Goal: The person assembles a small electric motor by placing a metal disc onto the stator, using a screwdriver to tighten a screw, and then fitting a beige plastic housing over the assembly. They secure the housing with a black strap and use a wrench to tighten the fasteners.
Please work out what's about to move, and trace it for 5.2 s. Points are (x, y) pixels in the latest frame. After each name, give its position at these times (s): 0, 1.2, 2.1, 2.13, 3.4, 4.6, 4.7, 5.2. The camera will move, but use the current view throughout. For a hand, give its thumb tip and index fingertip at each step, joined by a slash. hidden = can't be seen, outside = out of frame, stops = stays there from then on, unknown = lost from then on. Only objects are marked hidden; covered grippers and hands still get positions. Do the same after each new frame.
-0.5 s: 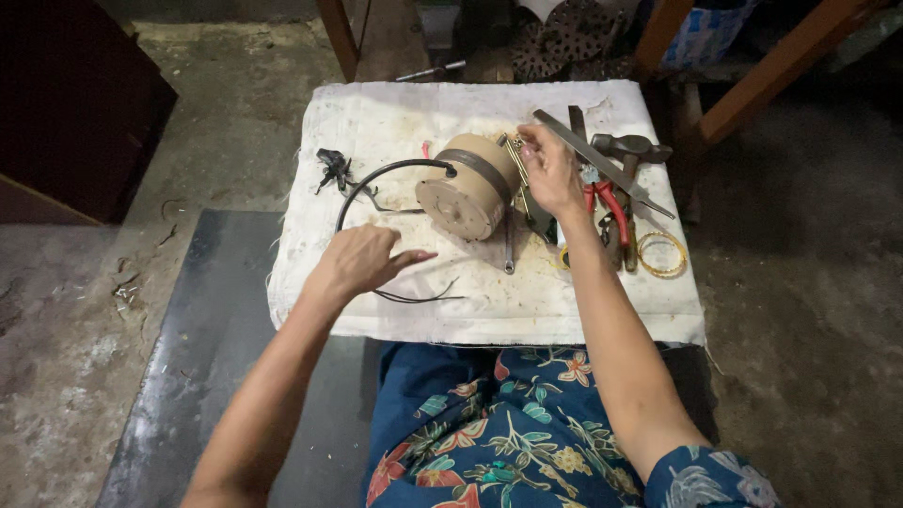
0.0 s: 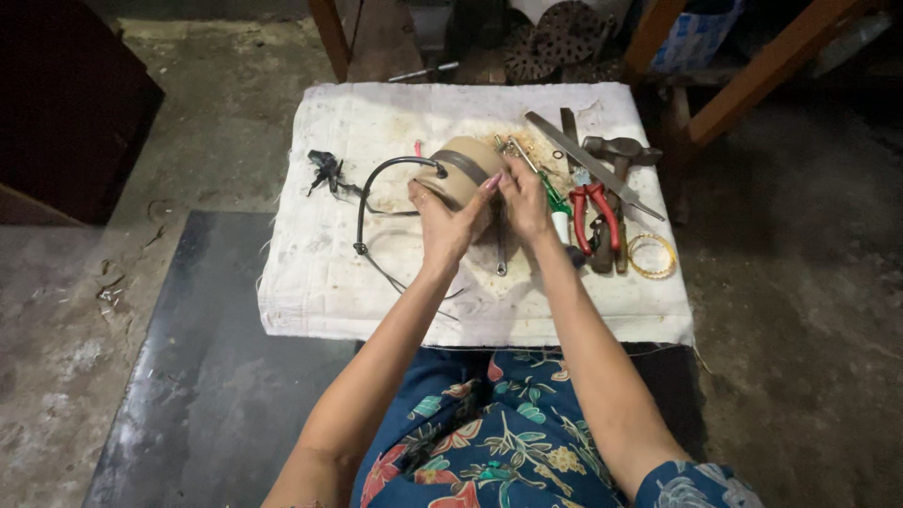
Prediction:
long thin metal bolt: hidden hidden (512, 179) (512, 179) (520, 198) stops
left hand: (492, 183)/(421, 169) (476, 201)/(434, 156) (475, 210)/(419, 160) stops
right hand: (501, 172)/(497, 153) (562, 184)/(558, 179) (521, 210)/(526, 208) (521, 209)/(525, 207) (555, 215)/(549, 204) (559, 223)/(550, 212) (558, 222)/(550, 213) (547, 218)/(542, 211)

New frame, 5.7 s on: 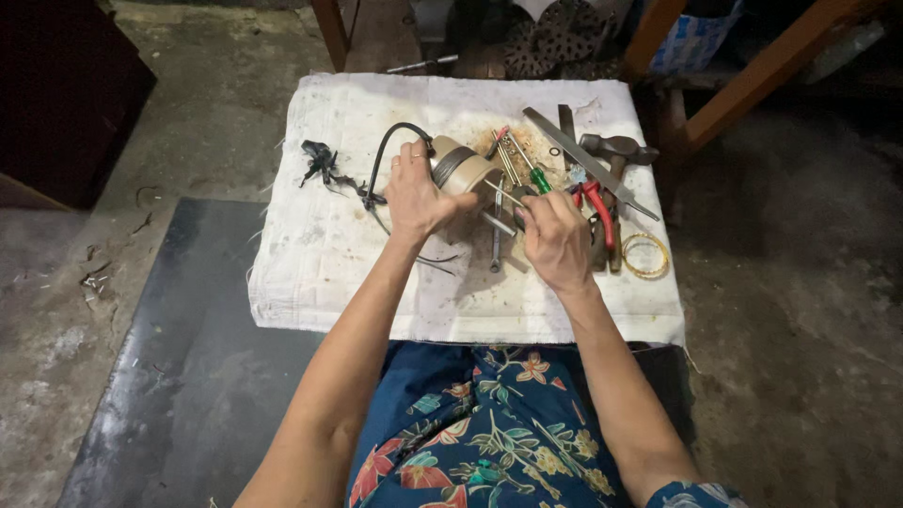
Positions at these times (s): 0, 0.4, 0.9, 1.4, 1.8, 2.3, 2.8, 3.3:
long thin metal bolt: (508, 196) (505, 194) (499, 192) (496, 192) (495, 193) (491, 192) (488, 193) (482, 187)
right hand: (524, 210)/(527, 201) (516, 203)/(520, 206) (517, 200)/(516, 205) (506, 200)/(511, 202) (503, 196)/(500, 194) (503, 196)/(500, 195) (496, 199)/(491, 206) (489, 194)/(492, 194)

